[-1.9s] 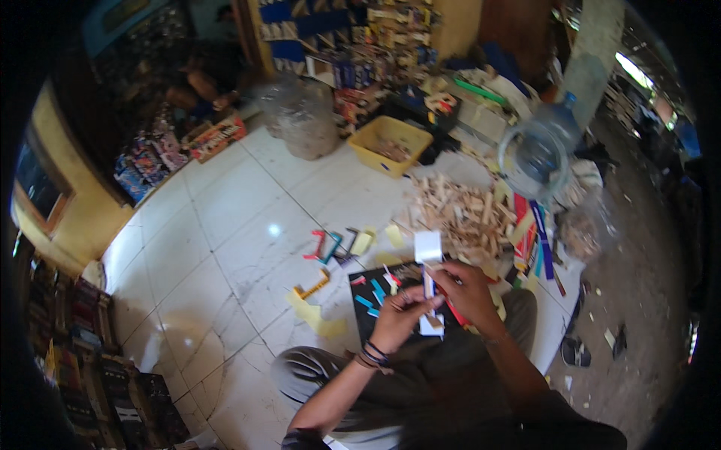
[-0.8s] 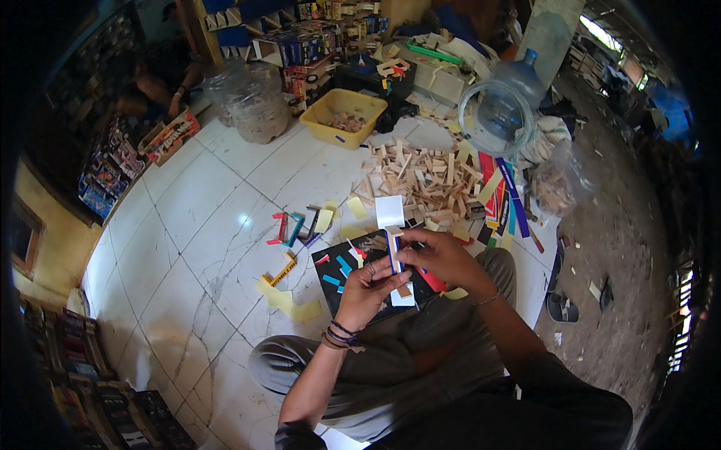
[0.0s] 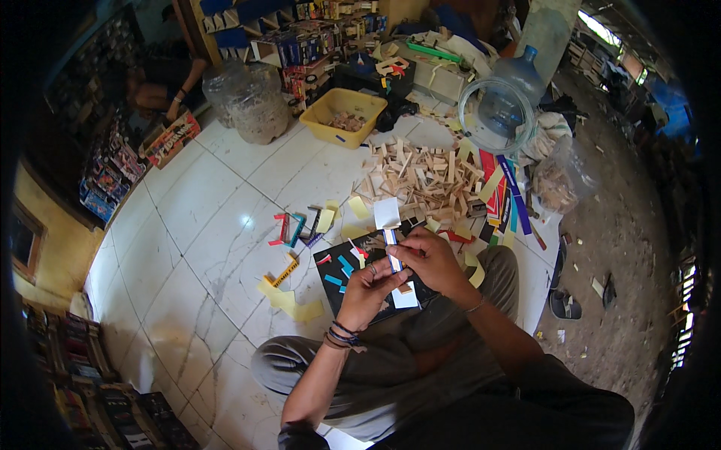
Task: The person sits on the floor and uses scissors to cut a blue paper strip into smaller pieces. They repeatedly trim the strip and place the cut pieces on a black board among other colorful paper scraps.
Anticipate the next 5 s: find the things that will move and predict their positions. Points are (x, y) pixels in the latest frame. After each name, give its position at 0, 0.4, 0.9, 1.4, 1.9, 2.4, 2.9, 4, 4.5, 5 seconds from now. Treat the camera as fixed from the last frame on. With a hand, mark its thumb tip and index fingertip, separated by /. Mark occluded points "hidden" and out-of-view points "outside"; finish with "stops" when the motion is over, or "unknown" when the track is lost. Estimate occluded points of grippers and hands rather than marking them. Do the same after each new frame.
blue lettered paper strip on a small wooden frame: (394, 254) (390, 252) (399, 256) (380, 248) (378, 250) (379, 253) (344, 244) (394, 265) (337, 260) (337, 255)
black-handled scissors: hidden hidden hidden hidden hidden hidden hidden hidden (403, 243) (401, 264)
red utility knife: (432, 280) (432, 282) (427, 276) (428, 278) (426, 278) (422, 271) (416, 260) (430, 271) (424, 269) (388, 281)
left hand: (404, 276)/(405, 260) (398, 270)/(404, 265) (403, 270)/(406, 266) (389, 259)/(394, 261) (382, 257)/(385, 262) (379, 263)/(385, 255) (356, 252)/(360, 243) (379, 262)/(371, 248) (308, 239)/(304, 229) (314, 240)/(295, 226)
right hand: (393, 252)/(399, 250) (395, 246)/(393, 246) (395, 236)/(392, 238) (399, 245)/(392, 241) (409, 287)/(399, 264) (395, 280)/(399, 264) (395, 281)/(398, 239) (406, 267)/(404, 255) (431, 269)/(436, 257) (390, 290)/(394, 273)

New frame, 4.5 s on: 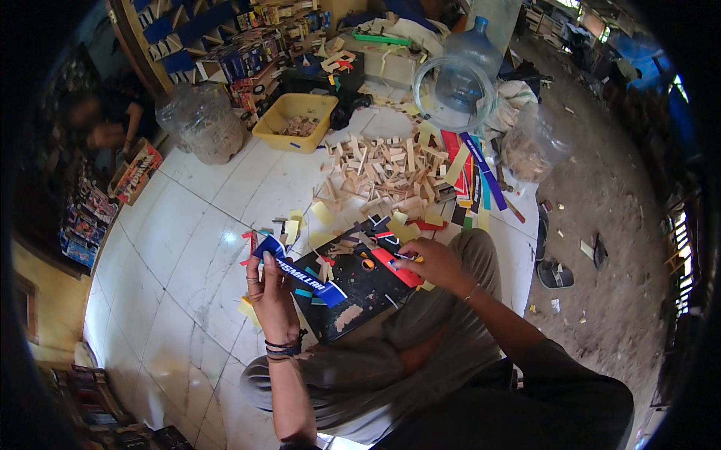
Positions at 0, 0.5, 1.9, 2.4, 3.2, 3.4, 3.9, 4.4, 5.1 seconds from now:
blue lettered paper strip on a small wooden frame: (300, 276) (300, 270) (327, 276) (320, 276) (326, 279) (327, 279) (327, 279) (328, 278) (335, 279)
black-handled scissors: (370, 243) (371, 265) (353, 278) (343, 276) (344, 284) (345, 285) (346, 283) (347, 280) (349, 276)
red utility knife: (395, 267) (358, 299) stops
left hand: (267, 260)/(262, 250) (273, 259)/(254, 247) (311, 268)/(297, 250) (306, 267)/(303, 265) (311, 269)/(309, 261) (312, 268)/(308, 260) (312, 266)/(311, 259) (313, 267)/(313, 258) (322, 268)/(321, 258)
right hand: (402, 265)/(406, 252) (364, 293)/(365, 276) (354, 291)/(364, 265) (352, 292)/(357, 266) (352, 297)/(358, 270) (349, 297)/(358, 272) (353, 294)/(359, 274) (355, 292)/(363, 275) (357, 291)/(368, 274)

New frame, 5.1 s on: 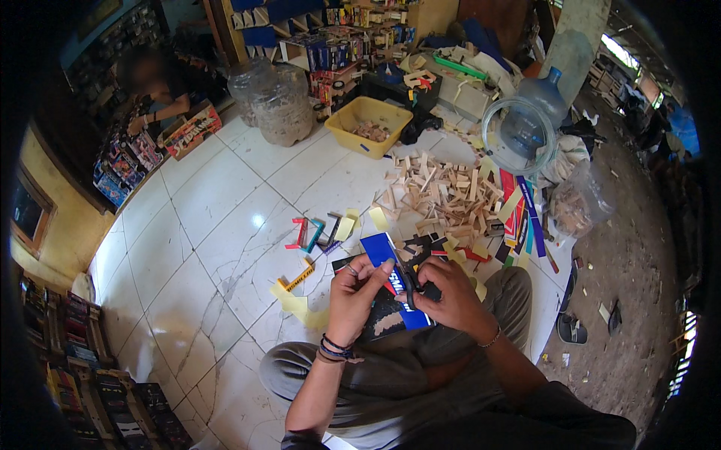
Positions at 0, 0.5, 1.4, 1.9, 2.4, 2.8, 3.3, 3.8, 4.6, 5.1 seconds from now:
blue lettered paper strip on a small wooden frame: (397, 281) (402, 289) (402, 297) (398, 281) (391, 265) (399, 267) (399, 278) (403, 291) (416, 299) (432, 305)
black-handled scissors: (407, 282) (410, 283) (439, 251) (436, 288) stops
left hand: (388, 267)/(388, 258) (395, 272)/(397, 261) (396, 272)/(398, 261) (389, 267)/(382, 252) (383, 269)/(380, 253) (392, 272)/(388, 255) (395, 270)/(399, 263) (394, 269)/(394, 268) (394, 270)/(395, 262) (415, 291)/(413, 266)
right hand: (412, 298)/(426, 284) (414, 295)/(427, 283) (425, 274)/(438, 266) (447, 300)/(455, 290) (443, 289)/(446, 284) (411, 283)/(416, 268) (413, 292)/(414, 282) (412, 300)/(411, 292) (421, 305)/(418, 290) (432, 296)/(426, 287)

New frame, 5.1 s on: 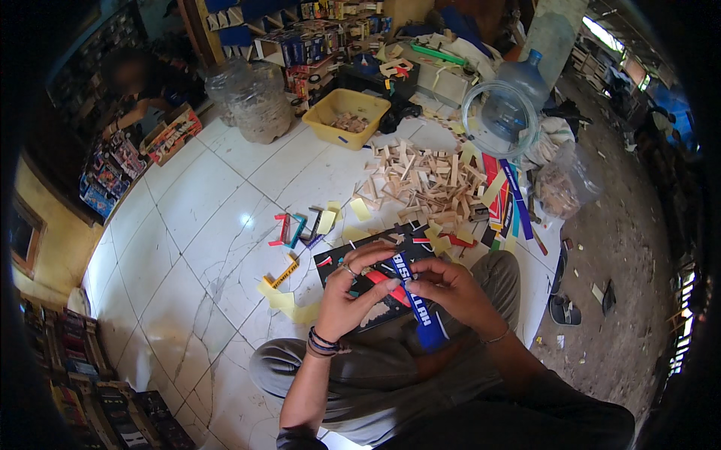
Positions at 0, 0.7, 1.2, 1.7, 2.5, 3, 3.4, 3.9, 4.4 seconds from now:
blue lettered paper strip on a small wooden frame: (413, 294) (418, 298) (420, 300) (423, 300) (418, 296) (410, 284) (364, 255) (338, 247) (331, 243)
left hand: (394, 281)/(391, 255) (392, 278)/(393, 260) (390, 286)/(399, 261) (393, 285)/(402, 262) (390, 275)/(396, 264) (381, 270)/(383, 254) (357, 254)/(354, 238) (331, 245)/(326, 232) (340, 247)/(328, 231)
right hand: (412, 285)/(407, 276) (420, 276)/(400, 282) (421, 276)/(404, 287) (421, 277)/(404, 290) (419, 280)/(402, 287) (413, 263)/(400, 275) (427, 260)/(428, 259) (432, 284)/(439, 272) (434, 285)/(439, 280)

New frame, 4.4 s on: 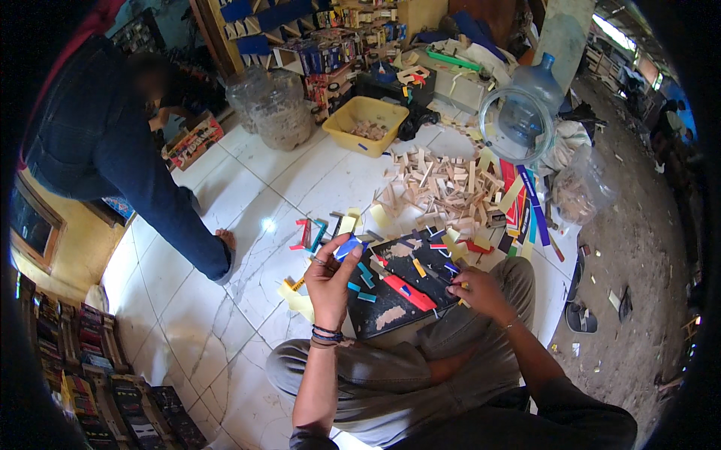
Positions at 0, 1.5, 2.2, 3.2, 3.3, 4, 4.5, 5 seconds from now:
blue lettered paper strip on a small wooden frame: (349, 247) (383, 250) (373, 252) (423, 254) (430, 263) (419, 262) stops
black-handled scissors: (446, 285) (429, 330) (437, 337) (518, 233) (505, 242) (440, 304) (437, 298) (438, 296)
left hand: (358, 251)/(347, 236) (406, 298)/(402, 253) (405, 311)/(393, 259) (407, 253)/(395, 229) (412, 264)/(403, 239) (402, 264)/(394, 240) (407, 265)/(404, 244) (408, 266)/(405, 243)
right hand: (450, 291)/(455, 285) (438, 336)/(428, 354) (437, 343)/(425, 359) (478, 263)/(503, 237) (470, 264)/(491, 229) (458, 330)/(469, 308) (447, 331)/(465, 311) (448, 328)/(468, 313)

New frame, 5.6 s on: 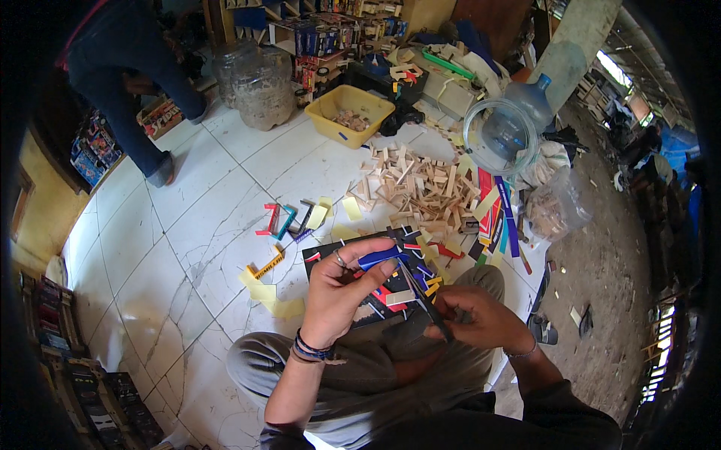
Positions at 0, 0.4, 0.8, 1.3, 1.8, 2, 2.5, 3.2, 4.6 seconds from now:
blue lettered paper strip on a small wooden frame: (404, 265) (396, 268) (398, 268) (376, 260) (388, 270) (391, 269) (390, 273) (407, 277) (410, 288)
black-handled scissors: (427, 304) (429, 307) (431, 310) (415, 299) (408, 283) (420, 284) (420, 284) hidden hidden
left hand: (389, 270)/(388, 241) (384, 276)/(384, 249) (385, 277)/(387, 252) (368, 265)/(365, 240) (372, 273)/(371, 246) (372, 273)/(374, 247) (367, 265)/(367, 245) (374, 260)/(373, 244) (387, 274)/(395, 259)
right hand: (428, 336)/(449, 323) (432, 339)/(448, 329) (434, 335)/(438, 334) (427, 322)/(431, 305) (405, 283)/(409, 278) (401, 273)/(397, 265) (394, 293)/(394, 272) (414, 265)/(393, 273) (411, 264)/(401, 260)

